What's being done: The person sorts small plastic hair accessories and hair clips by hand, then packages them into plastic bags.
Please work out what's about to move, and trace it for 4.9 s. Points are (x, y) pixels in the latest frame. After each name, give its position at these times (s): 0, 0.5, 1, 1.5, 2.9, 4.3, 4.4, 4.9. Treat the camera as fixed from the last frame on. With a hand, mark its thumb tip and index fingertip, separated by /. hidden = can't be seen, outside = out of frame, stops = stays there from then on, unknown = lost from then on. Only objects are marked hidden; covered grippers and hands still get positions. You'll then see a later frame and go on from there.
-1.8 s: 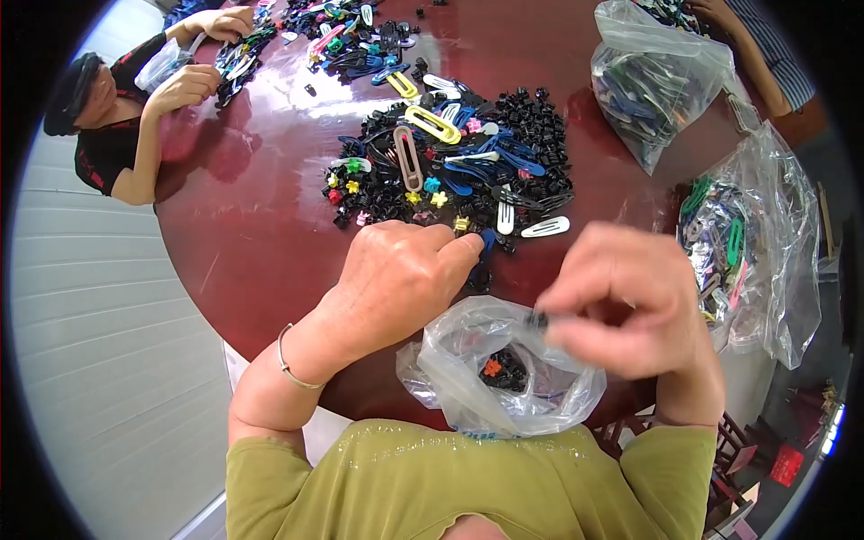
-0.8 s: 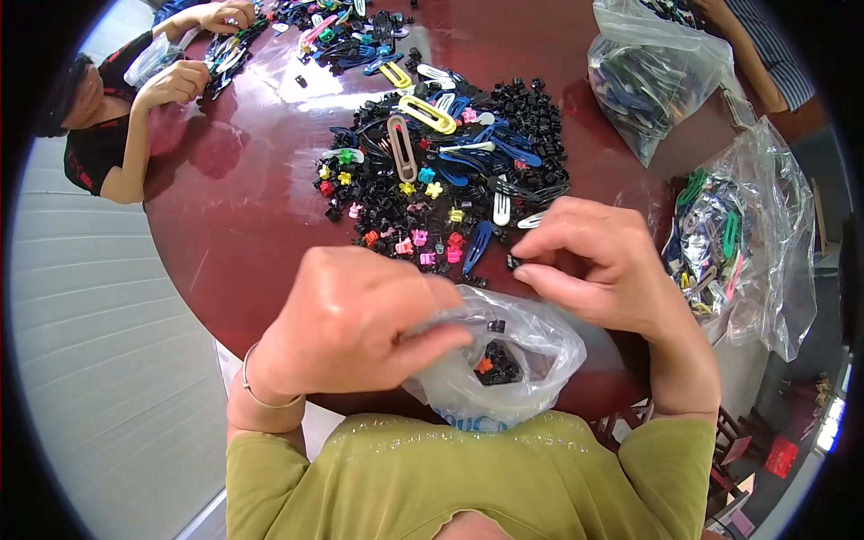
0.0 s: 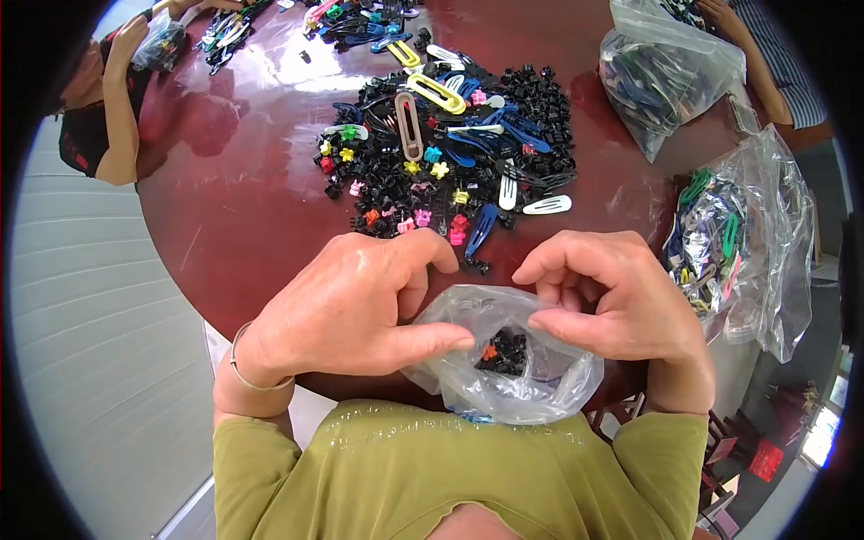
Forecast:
small open clear plastic bag: (505, 354) (515, 381) (474, 360) stops
black mini claw clip: (482, 267) (482, 267) (468, 263) (564, 339) hidden hidden hidden hidden
black mini claw clip: hidden hidden hidden hidden hidden (462, 269) (463, 269) (518, 273)
left hand: (444, 334)/(439, 285) (453, 407)/(444, 374) (435, 275)/(444, 251) (447, 270)/(454, 251) (429, 244)/(432, 228) (418, 281)/(418, 260) (422, 276)/(419, 259) (420, 267)/(409, 260)
right hand: (540, 318)/(527, 283) (500, 293)/(493, 260) (486, 278)/(485, 257) (557, 353)/(562, 321) (549, 250)/(553, 227) (486, 287)/(466, 260) (481, 285)/(466, 260) (524, 284)/(530, 261)

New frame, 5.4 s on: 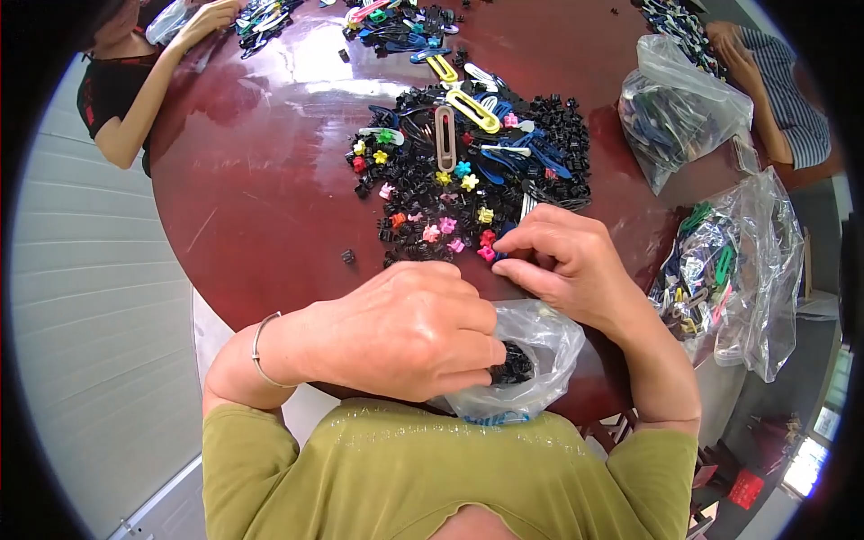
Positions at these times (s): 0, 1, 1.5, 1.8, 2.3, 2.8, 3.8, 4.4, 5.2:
hot pink mini claw clip: (487, 254) (506, 237) (501, 243) (513, 233) (507, 356) stops
red mini claw clip: (487, 239) (487, 239) (488, 245) (489, 248) (491, 252) (497, 364) (516, 347) stops
left hand: (473, 371)/(477, 361) (456, 356)/(488, 354) (465, 281)/(469, 258) (471, 258)/(481, 237) (478, 258)/(487, 246) (485, 369)/(497, 345) (395, 281)/(397, 254) (404, 248)/(430, 230) (494, 383)/(513, 353)
right hand: (503, 266)/(507, 251) (520, 247)/(524, 237) (517, 253)/(521, 242) (525, 246)/(530, 235) (561, 258)/(567, 247) (507, 240)/(517, 219) (518, 250)/(512, 232) (530, 252)/(530, 231) (496, 272)/(490, 256)

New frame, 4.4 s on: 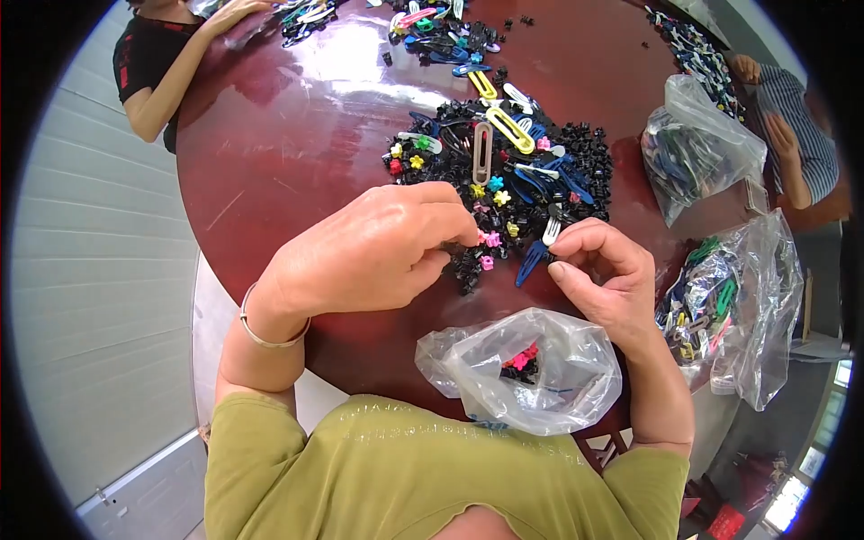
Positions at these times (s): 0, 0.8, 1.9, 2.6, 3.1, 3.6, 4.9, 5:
left hand: (437, 253)/(465, 239) (514, 386)/(538, 358) (449, 271)/(445, 259) (453, 303)/(446, 295) (492, 368)/(500, 347) (459, 262)/(456, 249) (427, 288)/(419, 277) (426, 290)/(417, 276)
right hand: (552, 269)/(555, 250) (518, 285)/(515, 269) (496, 312)/(474, 286) (507, 297)/(499, 284) (505, 302)/(490, 277) (510, 278)/(514, 271) (510, 289)/(503, 272) (510, 284)/(504, 270)

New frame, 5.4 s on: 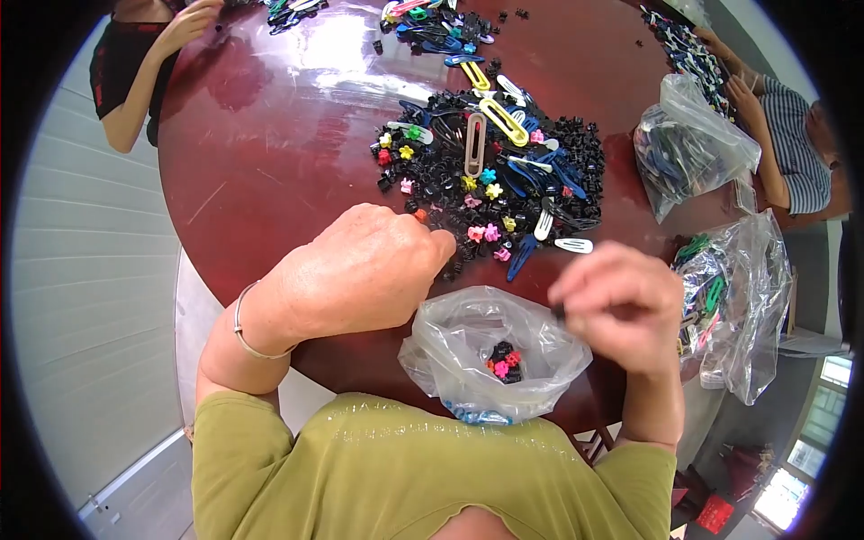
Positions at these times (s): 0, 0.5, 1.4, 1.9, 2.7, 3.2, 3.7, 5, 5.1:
small open clear plastic bag: (495, 354) (495, 354) (495, 354) (495, 354) (510, 347) (514, 383) (497, 359) stops
orchid pink mini claw clip: (502, 254) (500, 255) (560, 240) (568, 242) (586, 247) (543, 294) (504, 332) stops
pink flower mini claw clip: (491, 232) (491, 232) (491, 232) (491, 232) (491, 232) (491, 232) (504, 252) (512, 247) (529, 240)
left hand: (413, 280)/(404, 266) (474, 272)/(483, 245) (465, 227)/(462, 186) (485, 226)/(499, 199) (470, 274)/(469, 269) (488, 371)/(493, 338) (485, 284)/(462, 280) (482, 257)/(460, 277) (481, 274)/(456, 285)
right hand: (557, 319)/(564, 306) (511, 264)/(516, 251) (562, 250)/(567, 234) (524, 237)/(524, 222) (578, 260)/(591, 242) (537, 252)/(536, 236) (512, 261)/(516, 248) (516, 258)/(522, 243) (532, 254)/(536, 240)

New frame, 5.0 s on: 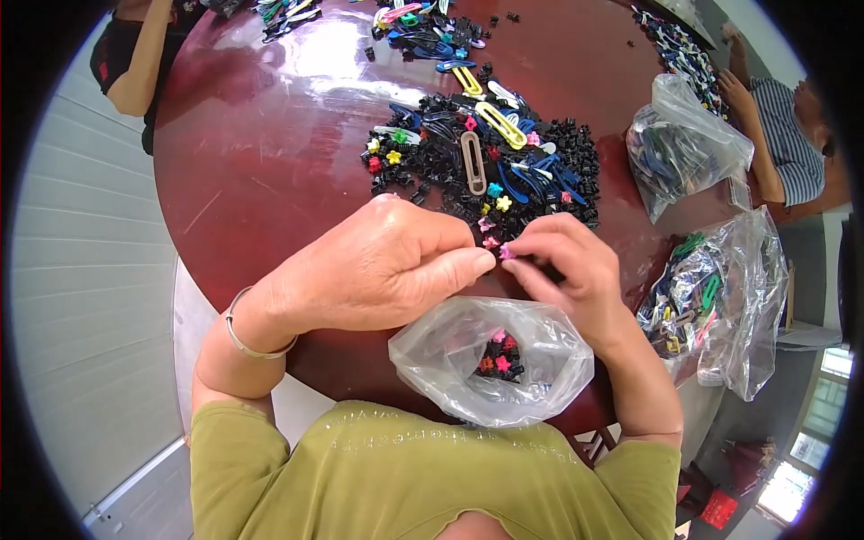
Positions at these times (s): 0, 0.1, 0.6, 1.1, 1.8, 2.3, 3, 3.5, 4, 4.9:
small open clear plastic bag: (491, 362) (491, 362) (499, 385) (491, 362) stops
pink flower mini claw clip: (506, 251) (523, 244) (501, 365) stops
left hand: (476, 262)/(455, 283) (475, 279)/(450, 290) (455, 378)/(451, 346) (426, 208)/(410, 206) (352, 252)/(342, 230) (392, 231)/(396, 218) (436, 309)/(424, 295) (438, 275)/(439, 256) (455, 278)/(446, 269) (479, 339)/(491, 329)
right hand: (510, 262)/(516, 247) (526, 258)/(530, 244) (529, 287)/(531, 264) (499, 274)/(503, 258) (553, 296)/(564, 271) (529, 269)/(532, 257) (496, 278)/(488, 250) (506, 265)/(508, 244) (538, 265)/(542, 250) (531, 244)/(540, 234)

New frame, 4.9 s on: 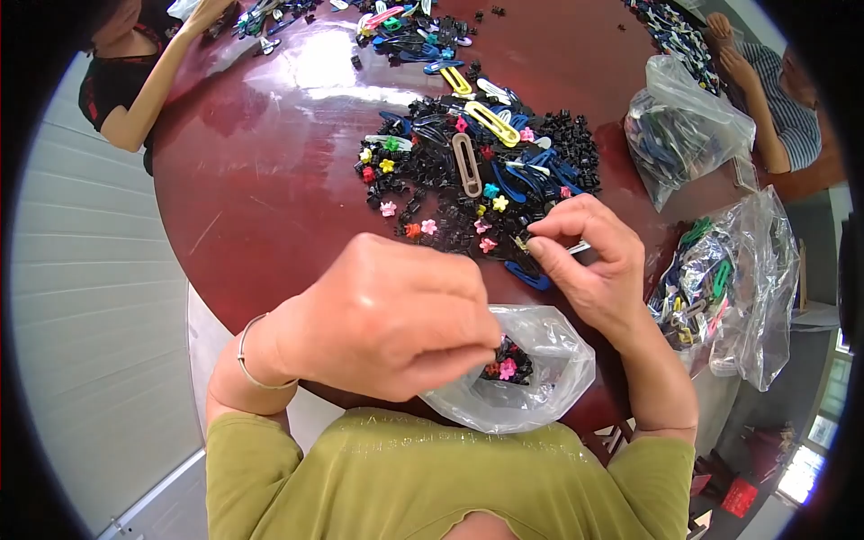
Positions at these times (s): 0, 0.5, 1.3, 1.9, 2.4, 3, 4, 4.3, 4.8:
small open clear plastic bag: (510, 369) (510, 369) (510, 369) (510, 369) (510, 369) (510, 369) (510, 369) (510, 369) (476, 356)
dark blue snap hair clip: (527, 275) (527, 275) (499, 267) stops
black mini claw clip: (528, 238) (559, 299) hidden hidden hidden hidden hidden hidden hidden
left hand: (477, 346)/(487, 336) (429, 249)/(425, 237) (434, 256)/(407, 216) (440, 205)/(438, 192) (394, 260)/(386, 225) (443, 255)/(450, 226) (437, 248)/(444, 228) (450, 266)/(450, 242) (444, 258)/(442, 241)
right hand: (529, 244)/(537, 233) (556, 309)/(564, 286) (498, 304)/(502, 286) (516, 259)/(516, 230) (508, 260)/(502, 232) (502, 268)/(496, 243) (535, 286)/(533, 258) (528, 253)/(520, 239) (529, 298)/(522, 279)

